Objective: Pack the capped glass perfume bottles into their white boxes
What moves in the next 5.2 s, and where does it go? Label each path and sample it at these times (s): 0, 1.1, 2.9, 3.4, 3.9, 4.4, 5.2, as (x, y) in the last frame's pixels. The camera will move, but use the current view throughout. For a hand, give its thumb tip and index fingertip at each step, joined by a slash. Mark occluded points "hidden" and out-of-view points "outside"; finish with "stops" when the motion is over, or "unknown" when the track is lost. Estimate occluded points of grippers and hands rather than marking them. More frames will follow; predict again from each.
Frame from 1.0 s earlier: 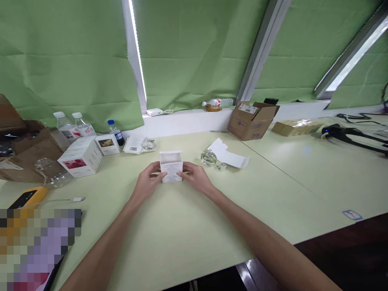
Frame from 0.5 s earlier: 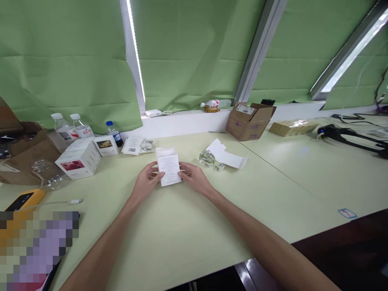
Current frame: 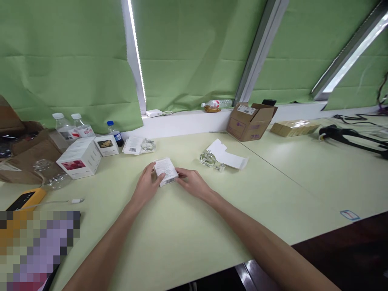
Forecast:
small white printed perfume box: (166, 171) (167, 168) (153, 163) stops
white folding cardboard insert: (227, 156) (227, 156) (217, 131) (172, 161) (167, 168) (165, 171) (164, 176)
left hand: (163, 174)/(157, 163) (167, 181)/(167, 172) (173, 176)/(172, 170) (157, 164)/(155, 160) (150, 171)/(153, 165) (149, 175)/(151, 172) (148, 181)/(144, 186)
right hand: (178, 179)/(171, 173) (230, 143)/(227, 138) (228, 144)/(229, 137) (196, 161)/(196, 156) (193, 167)/(191, 165) (191, 171)/(188, 168) (192, 176)/(192, 175)

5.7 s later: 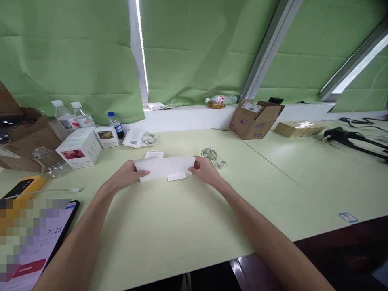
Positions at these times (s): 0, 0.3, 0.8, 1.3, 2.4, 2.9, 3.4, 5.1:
white folding cardboard insert: (166, 167) (166, 167) (165, 167) (163, 167) (164, 167) (165, 166) (168, 167) (174, 168)
left hand: (150, 173)/(148, 174) (151, 172)/(151, 169) (151, 175)/(153, 168) (152, 174)/(153, 167) (154, 175)/(152, 169) (158, 175)/(156, 167) (166, 182)/(165, 176) (170, 181)/(171, 167)
right hand: (192, 170)/(190, 168) (192, 170)/(189, 170) (191, 170)/(193, 175) (187, 174)/(191, 180) stops

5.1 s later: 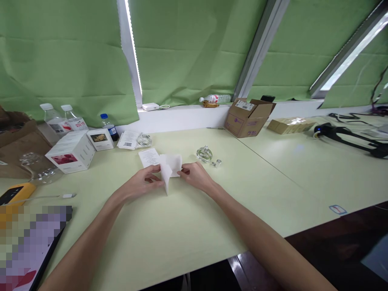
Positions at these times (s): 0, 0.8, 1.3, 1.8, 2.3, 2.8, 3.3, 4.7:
white folding cardboard insert: (169, 169) (172, 170) (168, 168) (170, 167) (166, 162) (164, 165) (164, 166) (168, 171)
left hand: (164, 182)/(166, 168) (165, 177)/(165, 172) (163, 176)/(166, 171) (165, 176)/(168, 171) (158, 166)/(161, 165) (156, 166)/(159, 169) (156, 167)/(159, 169) (164, 184)/(167, 174)
right hand: (181, 173)/(185, 179) (185, 178)/(179, 180) (178, 176)/(179, 179) (179, 176)/(178, 177) (179, 169)/(184, 179) (177, 172)/(180, 181) (177, 172)/(181, 181) (178, 182)/(175, 176)

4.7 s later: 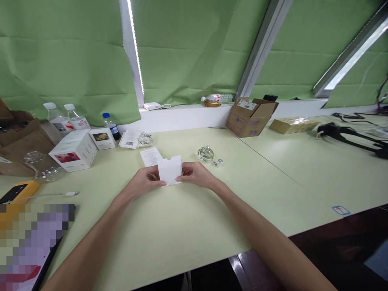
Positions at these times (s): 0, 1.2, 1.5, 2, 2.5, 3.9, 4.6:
white folding cardboard insert: (170, 171) (172, 171) (171, 171) (173, 172) (173, 171) (171, 176) (178, 164)
left hand: (165, 183)/(169, 173) (167, 180)/(170, 173) (168, 177)/(169, 170) (165, 169)/(168, 161) (166, 170)/(167, 160) (163, 171)/(162, 165) (156, 172)/(152, 163)
right hand: (179, 181)/(176, 175) (181, 169)/(175, 156) (181, 168)/(175, 159) (181, 167)/(174, 159) (181, 167)/(175, 158) (170, 192)/(166, 172) (180, 176)/(177, 171)

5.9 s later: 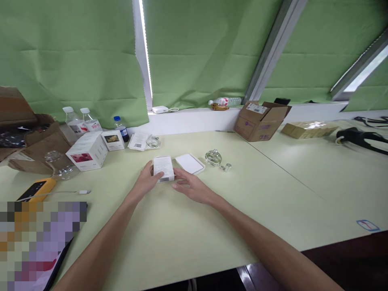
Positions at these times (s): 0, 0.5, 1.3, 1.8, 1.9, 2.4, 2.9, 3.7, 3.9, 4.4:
small white printed perfume box: (163, 168) (167, 165) (174, 172) (176, 172) stops
left hand: (164, 172)/(160, 162) (164, 172)/(156, 156) (168, 168)/(160, 157) (170, 171)/(166, 164) (168, 168)/(165, 165) (168, 167)/(169, 158) (167, 166)/(169, 161) (164, 164)/(169, 159) (164, 164)/(170, 160) (173, 174)/(170, 160)
right hand: (174, 186)/(170, 169) (177, 180)/(175, 161) (186, 171)/(186, 159) (191, 166)/(187, 161) (192, 164)/(188, 164) (188, 168)/(183, 157) (187, 167)/(183, 161) (190, 163)/(183, 158) (189, 163)/(183, 158) (184, 171)/(182, 159)

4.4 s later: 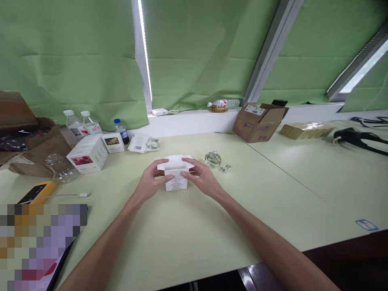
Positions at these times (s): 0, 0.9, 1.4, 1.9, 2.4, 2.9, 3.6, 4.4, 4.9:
small white printed perfume box: (176, 176) (170, 169) (170, 169) (171, 170) (170, 169) (177, 172) (180, 177) stops
white folding cardboard insert: (190, 161) (189, 165) (190, 169) (192, 169) (192, 167) (210, 147) (201, 152) (198, 155) (198, 154)
left hand: (174, 175)/(170, 162) (172, 174)/(169, 166) (171, 174)/(170, 166) (173, 176)/(172, 167) (171, 174)/(170, 166) (174, 175)/(173, 161) (177, 177)/(176, 162) (179, 179)/(180, 166) (177, 180)/(172, 157)
right hand: (184, 173)/(182, 160) (195, 168)/(199, 175) (197, 166)/(197, 172) (194, 172)/(196, 174) (194, 171)/(195, 169) (209, 152)/(208, 152) (202, 159)/(202, 158) (198, 162)/(202, 167) (199, 159)/(204, 167)

